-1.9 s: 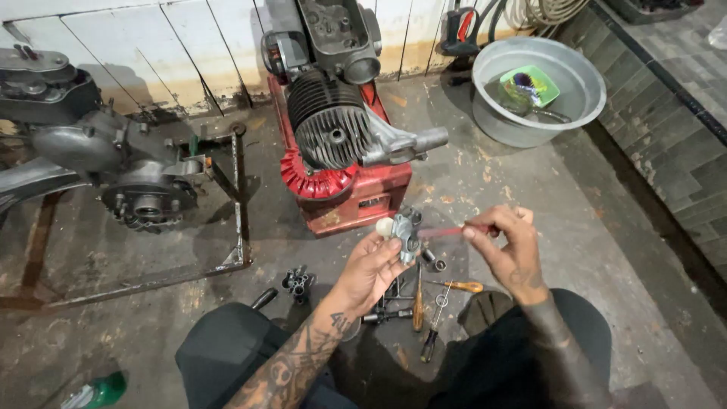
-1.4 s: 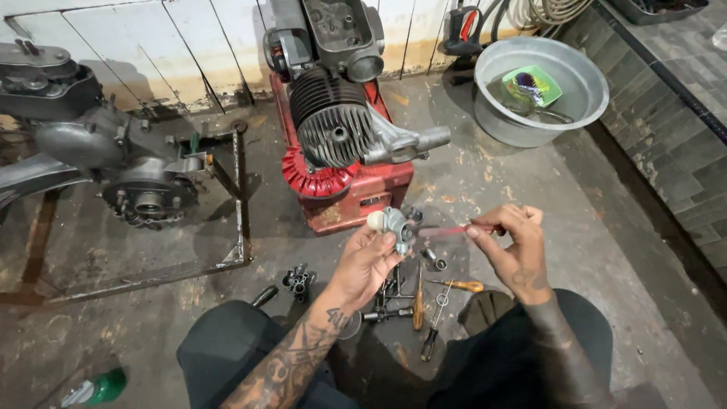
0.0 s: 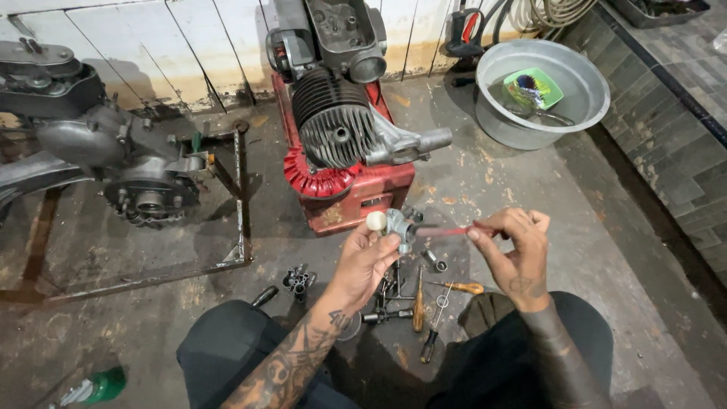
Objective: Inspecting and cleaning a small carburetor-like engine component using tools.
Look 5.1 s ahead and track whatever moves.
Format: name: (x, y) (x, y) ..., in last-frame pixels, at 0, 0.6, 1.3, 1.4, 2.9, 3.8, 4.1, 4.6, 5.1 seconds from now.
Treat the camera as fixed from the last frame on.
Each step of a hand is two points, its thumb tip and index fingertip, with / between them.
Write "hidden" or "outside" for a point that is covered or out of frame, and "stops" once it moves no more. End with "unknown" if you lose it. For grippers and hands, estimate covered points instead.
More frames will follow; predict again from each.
small silver carburetor part with white float: (394, 226) (392, 226) (384, 220) (388, 223) (390, 223) (406, 240) (410, 252) (409, 248) (408, 246)
red-handled cleaning brush: (454, 231) (449, 234) (456, 227) (443, 235) (445, 234) (454, 234) (440, 240) (443, 238) (447, 237)
left hand: (399, 235)/(388, 222) (403, 240)/(388, 213) (388, 228)/(378, 216) (391, 230)/(383, 218) (389, 230)/(390, 221) (404, 241)/(409, 221) (406, 246)/(415, 227) (404, 247)/(412, 225) (403, 247)/(412, 220)
right hand: (465, 232)/(472, 224) (459, 234)/(466, 227) (462, 230)/(468, 222) (453, 235)/(460, 226) (456, 237)/(461, 229) (465, 234)/(468, 226) (450, 241)/(455, 233) stops

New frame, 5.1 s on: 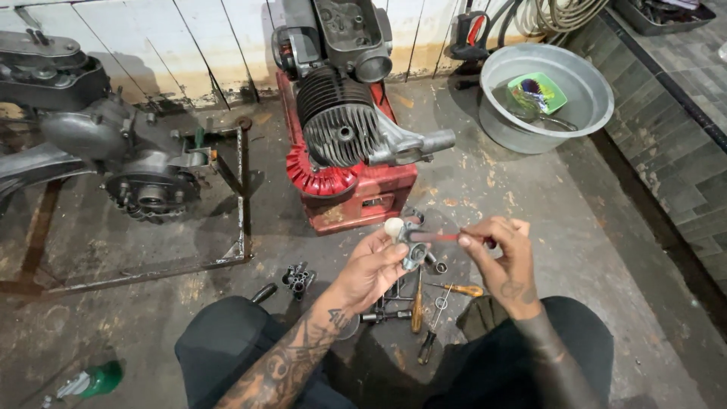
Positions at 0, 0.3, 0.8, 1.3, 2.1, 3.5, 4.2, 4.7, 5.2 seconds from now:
red-handled cleaning brush: (449, 237) (448, 238) (451, 237) (453, 234) (460, 225) (454, 235) (456, 232) stops
right hand: (457, 240)/(460, 233) (457, 240)/(461, 233) (458, 238)/(462, 232) (460, 238)/(466, 231) (472, 235)/(478, 227) (465, 240)/(469, 236) (467, 241)/(470, 237) (465, 235)/(470, 232) (468, 233)/(473, 232)

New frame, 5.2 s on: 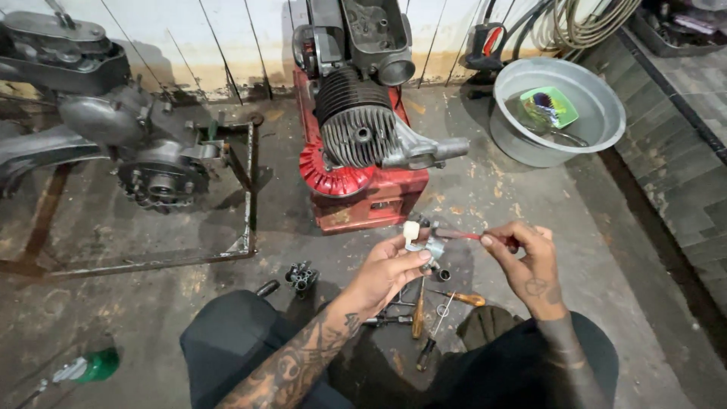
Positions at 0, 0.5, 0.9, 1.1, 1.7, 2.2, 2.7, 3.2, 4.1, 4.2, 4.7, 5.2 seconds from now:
small silver carburetor part with white float: (426, 245) (428, 246) (429, 248) (429, 249) (428, 249) (428, 244) (426, 239) (423, 231) (416, 233) (421, 237) (431, 247) (404, 226)
red-handled cleaning brush: (473, 236) (469, 237) (465, 246) (471, 240) (468, 242) (472, 236) (464, 244) (465, 243) (498, 221) (490, 222) (464, 229) (442, 245)
left hand: (429, 255)/(430, 231) (431, 257)/(433, 234) (430, 261)/(433, 238) (431, 261)/(433, 238) (432, 261)/(434, 238) (433, 256)/(434, 232) (424, 256)/(432, 230) (420, 250)/(429, 226) (424, 250)/(424, 225) (429, 254)/(427, 227) (429, 264)/(435, 235) (403, 235)/(404, 220)
right hand: (481, 242)/(486, 241) (478, 241)/(484, 238) (470, 249)/(477, 245) (481, 243)/(486, 243) (478, 246)/(482, 243) (480, 242)/(486, 240) (475, 250)/(474, 247) (477, 250)/(476, 247) (506, 225)/(487, 235) (490, 236)/(468, 240) (443, 267)/(444, 247) (453, 258)/(442, 258)

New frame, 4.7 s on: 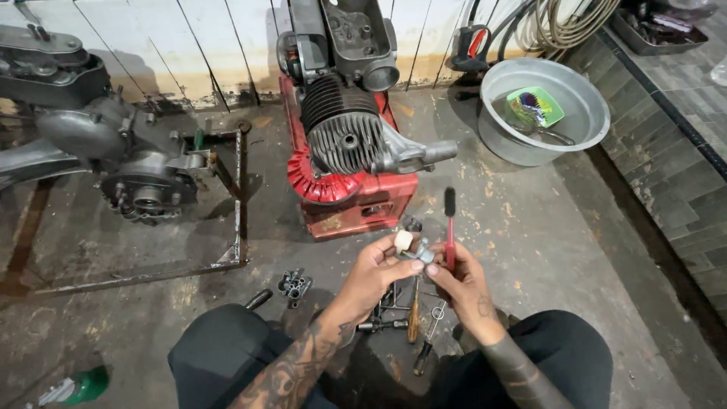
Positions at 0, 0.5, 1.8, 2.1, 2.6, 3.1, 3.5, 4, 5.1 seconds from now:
small silver carburetor part with white float: (417, 250) (389, 230) (381, 224) (380, 221) (385, 224) (382, 222) (394, 231) (403, 241) (423, 248)
red-handled cleaning brush: (450, 231) (429, 248) (432, 241) (452, 233) (442, 241) (439, 242) (441, 239) (450, 234) (457, 233)
left hand: (416, 268)/(421, 238) (388, 240)/(389, 225) (387, 234)/(377, 220) (382, 229)/(373, 213) (393, 242)/(383, 216) (387, 231)/(381, 217) (390, 233)/(394, 229) (394, 239)/(404, 244) (422, 255)/(407, 237)
right hand: (430, 270)/(430, 249) (439, 260)/(429, 261) (446, 254)/(438, 253) (468, 247)/(457, 246) (459, 251)/(449, 250) (458, 252)/(452, 245) (458, 250)/(449, 246) (465, 243)/(455, 235) (440, 254)/(441, 253)

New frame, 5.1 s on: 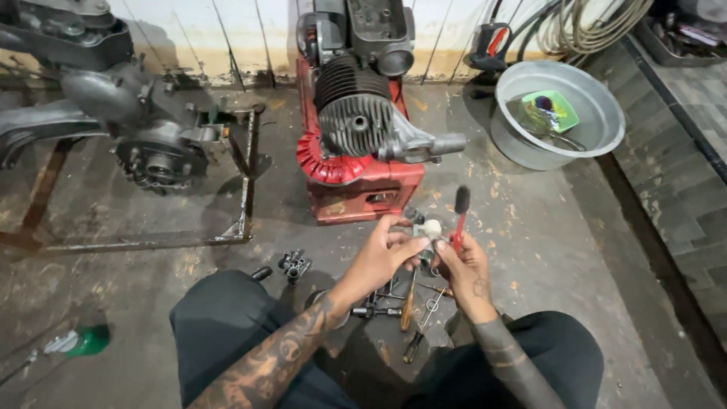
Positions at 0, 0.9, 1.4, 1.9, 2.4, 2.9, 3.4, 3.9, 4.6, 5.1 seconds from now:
small silver carburetor part with white float: (425, 236) (411, 218) (405, 214) (403, 216) (405, 216) (401, 219) (403, 225) (404, 224) (405, 221) (408, 230)
red-handled cleaning brush: (459, 225) (448, 241) (454, 230) (443, 236) (445, 238) (441, 242) (455, 226) (455, 222) (449, 246) (453, 237)
left hand: (423, 242)/(410, 225) (416, 237)/(415, 202) (406, 228)/(407, 196) (405, 227)/(404, 197) (408, 230)/(408, 198) (410, 236)/(404, 205) (411, 240)/(405, 208) (411, 239)/(406, 207) (410, 244)/(405, 211) (415, 247)/(410, 212)
right hand: (441, 244)/(442, 244) (458, 258)/(448, 241) (469, 244)/(461, 235) (459, 249)/(452, 243) (459, 248)/(453, 243) (459, 252)/(453, 240) (469, 239)/(460, 227) (467, 234)/(460, 230) (459, 251)/(448, 237) (463, 247)/(454, 236)

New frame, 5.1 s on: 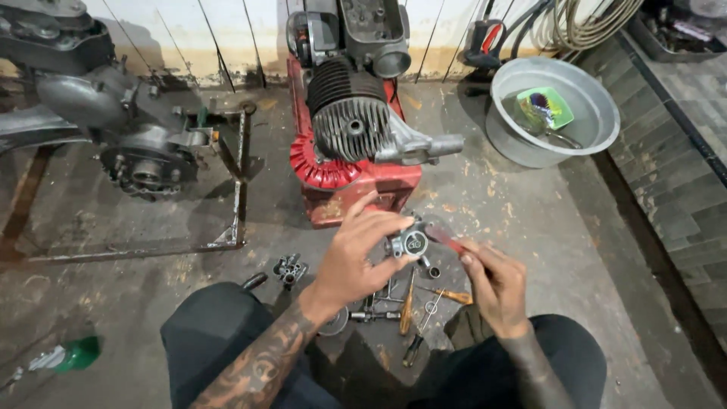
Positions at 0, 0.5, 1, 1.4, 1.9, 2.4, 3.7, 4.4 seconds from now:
red-handled cleaning brush: (454, 244) (458, 243) (454, 249) (461, 240) (469, 232) (466, 235) (461, 233) (434, 242)
right hand: (465, 255)/(456, 244) (471, 254)/(462, 251) (467, 260)/(457, 246) (473, 251)/(465, 242) (481, 244)/(470, 234) (476, 247)/(465, 236) (473, 248)/(466, 244) (442, 262)/(432, 251)

